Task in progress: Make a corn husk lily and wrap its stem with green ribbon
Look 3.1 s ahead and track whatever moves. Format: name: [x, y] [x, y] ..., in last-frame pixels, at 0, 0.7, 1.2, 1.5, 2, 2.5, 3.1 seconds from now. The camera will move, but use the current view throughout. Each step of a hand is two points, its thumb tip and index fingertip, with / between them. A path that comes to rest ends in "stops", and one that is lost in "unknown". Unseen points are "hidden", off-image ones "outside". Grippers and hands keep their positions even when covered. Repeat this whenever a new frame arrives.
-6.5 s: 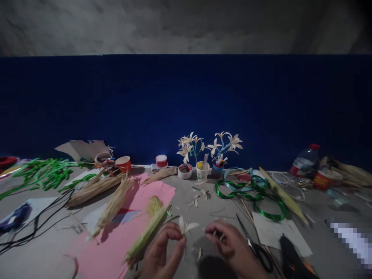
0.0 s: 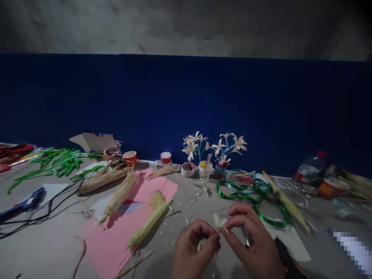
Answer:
partly made corn husk lily: [218, 229] [217, 230] [216, 229] [216, 229] [220, 233] [222, 236] [222, 236]
curved corn husk petal: [224, 223] [223, 225] [224, 221] [226, 221] [230, 227] stops
left hand: [219, 233]/[215, 243] [219, 232]/[214, 242] [218, 233]/[213, 243] [217, 234]/[213, 242] [217, 241]/[214, 247] stops
right hand: [226, 228]/[227, 232] [226, 226]/[225, 229] [226, 231]/[233, 217] [223, 235]/[223, 229] [223, 239]/[225, 239] [228, 238]/[229, 244] [227, 241]/[229, 244]

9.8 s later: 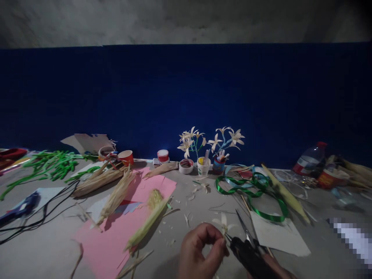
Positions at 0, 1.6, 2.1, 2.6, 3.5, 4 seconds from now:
partly made corn husk lily: [224, 230] [183, 218] [189, 216] [219, 226] [222, 232] [221, 232]
curved corn husk petal: [217, 222] [174, 211] [181, 210] [211, 218] [214, 222] [213, 223]
curved corn husk petal: hidden [192, 198] [205, 213] [236, 237] [230, 233] [229, 232]
left hand: [223, 238]/[222, 249] [182, 223]/[180, 231] [190, 220]/[189, 230] [222, 233]/[217, 241] [225, 239]/[220, 247] [223, 243]/[219, 248]

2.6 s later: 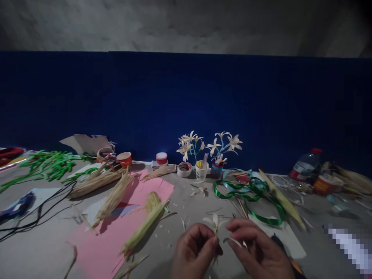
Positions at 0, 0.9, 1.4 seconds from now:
curved corn husk petal: [232, 240] [227, 236] [226, 235]
left hand: [218, 236]/[214, 245] [221, 242]/[217, 250] [220, 245]/[216, 252]
right hand: [231, 238]/[234, 243] [227, 233]/[226, 236] [227, 244]/[230, 247]

